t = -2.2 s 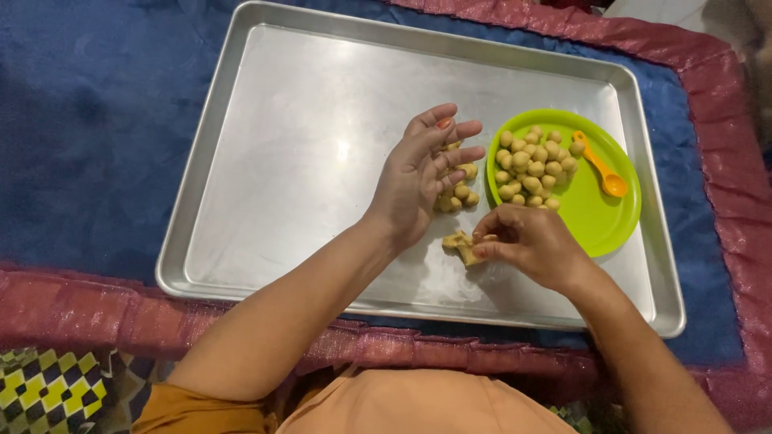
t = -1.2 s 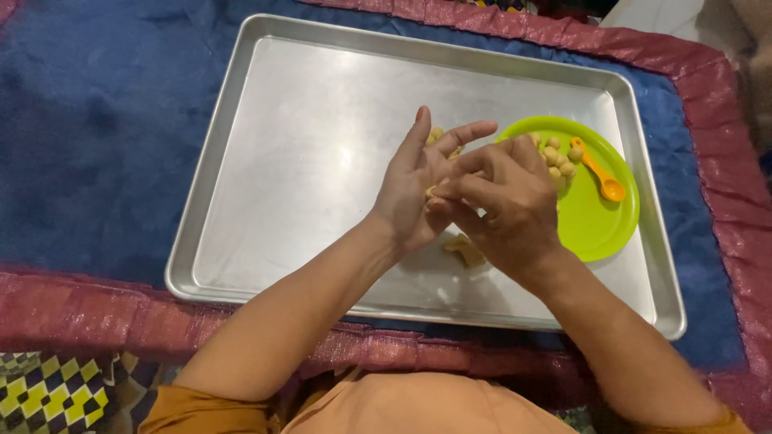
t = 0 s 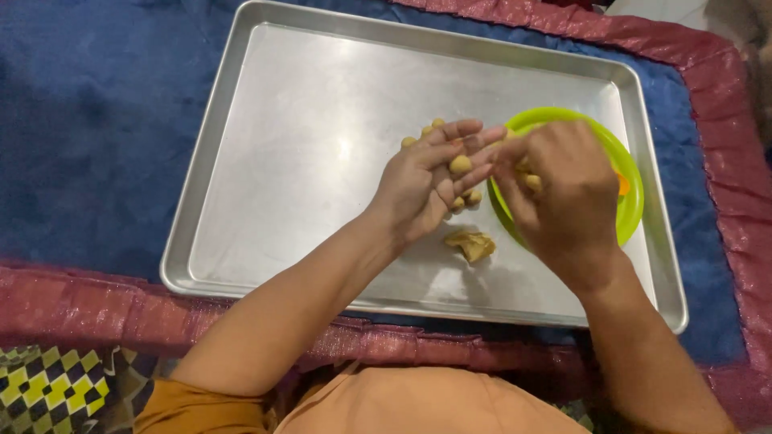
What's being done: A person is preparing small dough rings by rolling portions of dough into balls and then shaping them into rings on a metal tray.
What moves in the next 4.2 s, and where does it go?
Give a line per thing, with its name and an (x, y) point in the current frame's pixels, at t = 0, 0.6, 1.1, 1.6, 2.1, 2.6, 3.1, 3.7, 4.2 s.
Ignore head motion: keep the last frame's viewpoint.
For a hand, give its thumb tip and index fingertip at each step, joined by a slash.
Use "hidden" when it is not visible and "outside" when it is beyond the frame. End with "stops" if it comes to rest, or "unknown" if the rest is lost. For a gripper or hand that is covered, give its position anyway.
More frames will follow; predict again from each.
small dough ball: (460, 165) (454, 154) (443, 161) hidden hidden hidden hidden hidden hidden
left hand: (463, 143)/(475, 131) (445, 122)/(471, 116) (444, 117)/(470, 110) (429, 127)/(483, 85) (416, 122)/(482, 85) (424, 106)/(511, 95) (404, 106)/(487, 73) (403, 95)/(501, 85) (409, 100)/(507, 104)
right hand: (491, 163)/(507, 161) (479, 193)/(486, 188) (441, 144)/(459, 154) (396, 206)/(415, 83) (385, 291)/(361, 173) (436, 216)/(447, 78) (392, 296)/(363, 182) (421, 257)/(411, 135) (397, 271)/(371, 143)

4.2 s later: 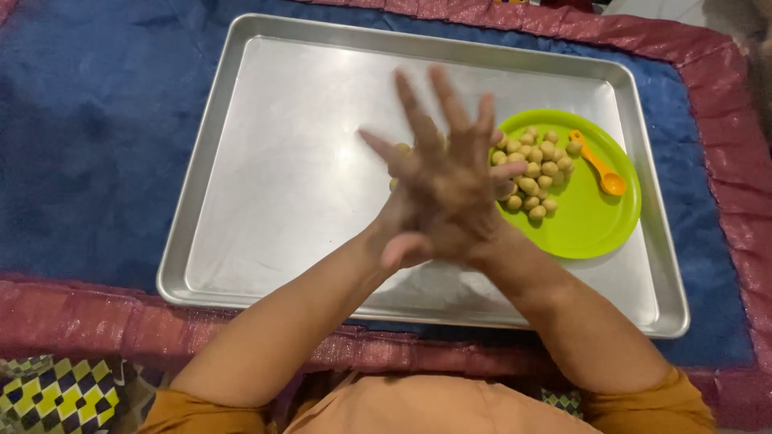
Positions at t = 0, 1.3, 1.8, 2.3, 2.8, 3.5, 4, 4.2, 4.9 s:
small dough ball: hidden hidden hidden hidden hidden hidden (475, 187) (416, 188) (430, 179)
left hand: (392, 109)/(493, 108) (415, 113)/(438, 104) (425, 123)/(447, 117) (428, 123)/(448, 116) (434, 126)/(450, 117) (434, 128)/(451, 119) (408, 105)/(459, 108) (386, 103)/(470, 111) (367, 99)/(477, 81)
right hand: (383, 277)/(355, 152) (473, 232)/(469, 213) (457, 246)/(459, 234) (458, 238)/(455, 228) (470, 241)/(465, 230) (493, 238)/(476, 223) (478, 199)/(467, 173) (414, 189)/(414, 179) (378, 295)/(379, 149)

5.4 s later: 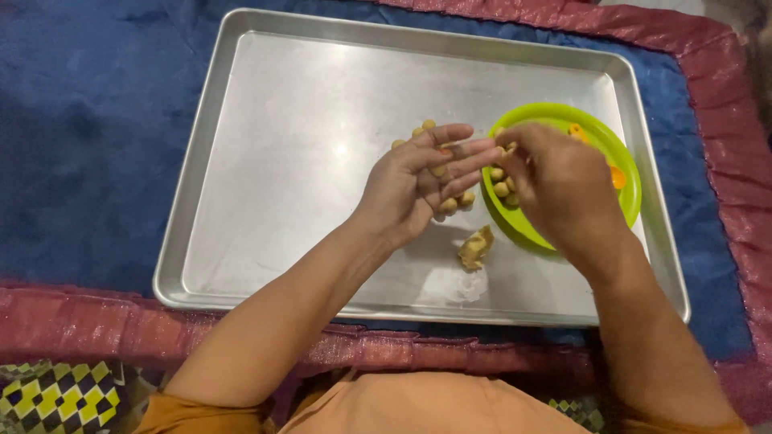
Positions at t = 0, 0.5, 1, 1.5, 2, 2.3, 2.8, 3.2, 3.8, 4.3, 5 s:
small dough ball: (438, 170) (433, 155) (437, 158) (432, 162) (428, 167) (411, 166) hidden hidden hidden hidden hidden
left hand: (453, 157)/(469, 137) (413, 106)/(460, 115) (424, 117)/(460, 115) (435, 131)/(461, 106) (396, 99)/(452, 88) (402, 100)/(452, 95) (378, 105)/(482, 67) (395, 113)/(492, 95) (395, 110)/(495, 101) (397, 128)/(461, 98) (396, 113)/(480, 109)
right hand: (508, 154)/(505, 159) (483, 236)/(478, 234) (492, 193)/(494, 180) (435, 156)/(440, 146) (416, 168)/(424, 157) (434, 171)/(407, 154) (390, 287)/(384, 152) (388, 309)/(356, 175) (416, 262)/(407, 131) (389, 314)/(341, 202) (385, 297)/(347, 175)

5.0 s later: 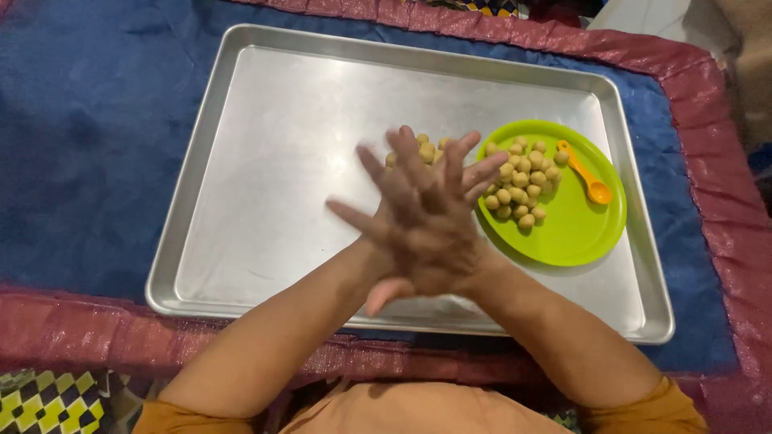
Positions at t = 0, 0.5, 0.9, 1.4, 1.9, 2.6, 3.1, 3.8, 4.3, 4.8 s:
left hand: (389, 131)/(469, 128) (387, 124)/(477, 118) (390, 125)/(484, 114) (380, 120)/(468, 113) (401, 127)/(470, 98) (394, 123)/(478, 138) (382, 116)/(445, 119) (415, 135)/(442, 128) (420, 139)/(444, 129) (423, 143)/(446, 132)
right hand: (376, 308)/(340, 189) (412, 215)/(425, 95) (404, 240)/(407, 113) (378, 283)/(365, 157) (402, 246)/(400, 122) (413, 178)/(421, 87) (442, 171)/(450, 162) (463, 275)/(471, 254) (460, 265)/(464, 252) (472, 261)/(466, 256)

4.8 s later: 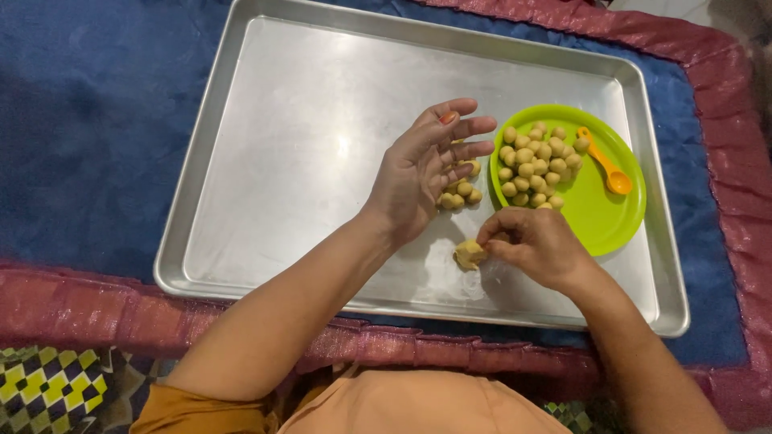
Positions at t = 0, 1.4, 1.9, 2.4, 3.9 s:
left hand: (450, 120)/(472, 109) (394, 95)/(501, 78) (499, 176)/(514, 116) (410, 99)/(512, 96) (449, 122)/(527, 151)
right hand: (487, 247)/(481, 242) (402, 280)/(392, 141) (411, 264)/(388, 134) (421, 247)/(417, 118) (388, 301)/(355, 182)

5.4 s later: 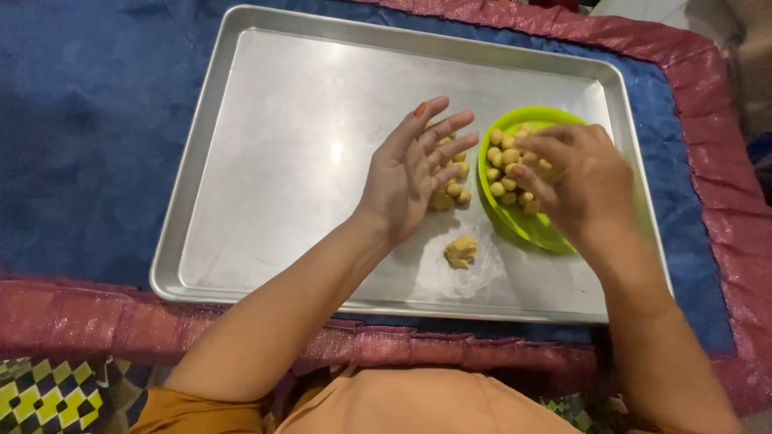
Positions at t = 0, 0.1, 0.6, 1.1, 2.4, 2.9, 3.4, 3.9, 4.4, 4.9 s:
small dough ball: hidden hidden hidden hidden hidden (487, 221) (428, 184) hidden hidden hidden
left hand: (422, 113)/(451, 103) (421, 113)/(447, 102) (434, 120)/(456, 110) (445, 127)/(463, 112) (417, 106)/(459, 110) (433, 114)/(467, 114) (423, 110)/(472, 118) (366, 141)/(439, 81) (425, 160)/(471, 82) (409, 106)/(485, 90)
right hand: (515, 171)/(518, 148) (489, 210)/(489, 189) (464, 249)/(463, 234) (462, 248)/(463, 238) (483, 233)/(480, 220) (477, 236)/(480, 213) (434, 166)/(427, 146) (381, 294)/(352, 177) (428, 218)/(436, 83) (388, 294)/(365, 164)

